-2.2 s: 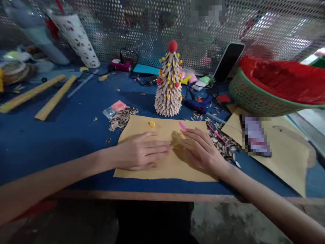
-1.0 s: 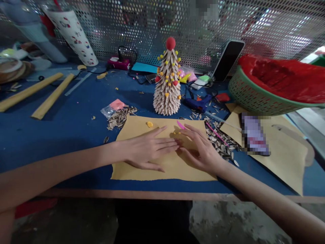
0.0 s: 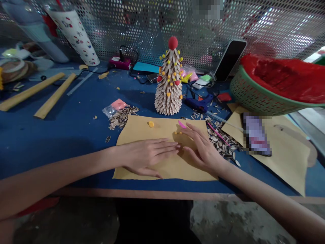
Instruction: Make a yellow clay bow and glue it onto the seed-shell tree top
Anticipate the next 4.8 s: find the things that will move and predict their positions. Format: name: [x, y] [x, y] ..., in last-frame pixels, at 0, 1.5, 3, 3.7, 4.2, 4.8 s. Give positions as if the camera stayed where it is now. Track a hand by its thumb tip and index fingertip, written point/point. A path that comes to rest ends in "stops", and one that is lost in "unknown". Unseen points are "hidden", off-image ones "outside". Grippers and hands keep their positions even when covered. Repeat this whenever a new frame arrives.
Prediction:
left hand: [164, 179]/[179, 151] [160, 179]/[179, 154] [148, 175]/[169, 145] [148, 180]/[169, 146] [149, 180]/[169, 147] [157, 173]/[173, 142]
right hand: [184, 148]/[181, 131] [181, 149]/[180, 129] [181, 148]/[181, 124] [180, 148]/[180, 123] unknown

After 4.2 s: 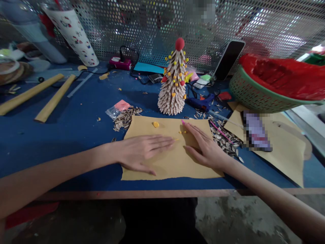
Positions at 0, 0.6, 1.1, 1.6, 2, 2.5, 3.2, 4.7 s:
thin yellow clay strand: [176, 140] hidden hidden hidden [182, 139] [175, 143] [176, 143] [183, 147]
left hand: [157, 181]/[175, 147] [165, 173]/[179, 141] [171, 171]/[183, 141] [173, 176]/[186, 146] [171, 175]/[187, 151] [156, 148]/[167, 141] [170, 144]/[168, 143] [177, 146]/[177, 147]

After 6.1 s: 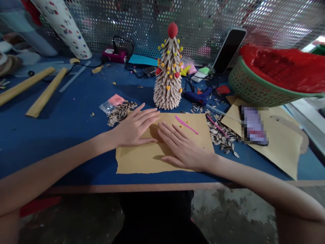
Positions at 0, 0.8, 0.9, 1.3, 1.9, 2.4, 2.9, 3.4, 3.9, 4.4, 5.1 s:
right hand: [161, 159]/[157, 130] [157, 155]/[153, 124] [157, 157]/[154, 125] [159, 155]/[155, 124] [159, 156]/[155, 124] [159, 156]/[154, 125] [158, 155]/[154, 124] [158, 153]/[158, 122] [158, 155]/[155, 125] stops

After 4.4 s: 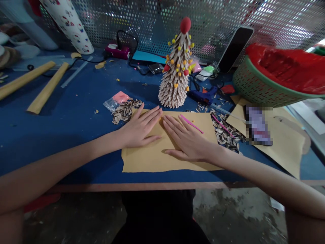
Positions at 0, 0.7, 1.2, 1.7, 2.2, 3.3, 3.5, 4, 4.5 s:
left hand: [162, 137]/[165, 112] [162, 137]/[165, 112] [163, 138]/[165, 112] [162, 138]/[165, 111] [163, 137]/[164, 112] [163, 134]/[169, 131] [164, 134]/[171, 128] [167, 127]/[165, 128] [167, 128]/[166, 129]
right hand: [164, 154]/[162, 122] [163, 154]/[161, 123] [163, 154]/[160, 123] [163, 154]/[160, 123] [169, 148]/[164, 117] [184, 140]/[181, 138] stops

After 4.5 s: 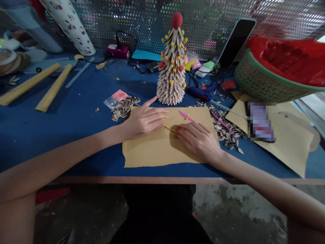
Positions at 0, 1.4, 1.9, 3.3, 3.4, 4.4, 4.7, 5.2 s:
left hand: [163, 125]/[163, 126] [165, 151]/[178, 141] [165, 156]/[181, 140] [172, 159]/[184, 135] [170, 164]/[184, 141] [170, 166]/[183, 142] [171, 164]/[183, 140] [175, 162]/[187, 139]
right hand: [180, 134]/[177, 133] [187, 142]/[178, 130] [186, 141]/[179, 124] [186, 140]/[184, 116] stops

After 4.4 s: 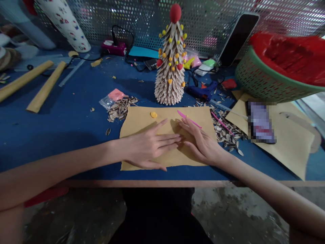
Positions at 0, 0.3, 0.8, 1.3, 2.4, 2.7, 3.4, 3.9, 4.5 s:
thin yellow clay strand: hidden hidden hidden [170, 134] [164, 131] [164, 130] [171, 132] [166, 132] hidden
left hand: [168, 169]/[182, 144] [169, 166]/[182, 141] [173, 164]/[186, 141] [156, 142]/[167, 132] [157, 143]/[165, 128] [157, 143]/[164, 128] [157, 142]/[165, 129] [154, 139]/[162, 130] [157, 139]/[160, 121]
right hand: [184, 144]/[184, 117] [184, 144]/[184, 118] [184, 144]/[184, 117] [187, 144]/[181, 123] [162, 167]/[165, 131] [161, 169]/[165, 131] [178, 148]/[176, 121] [169, 161]/[168, 130] [160, 162]/[157, 130]

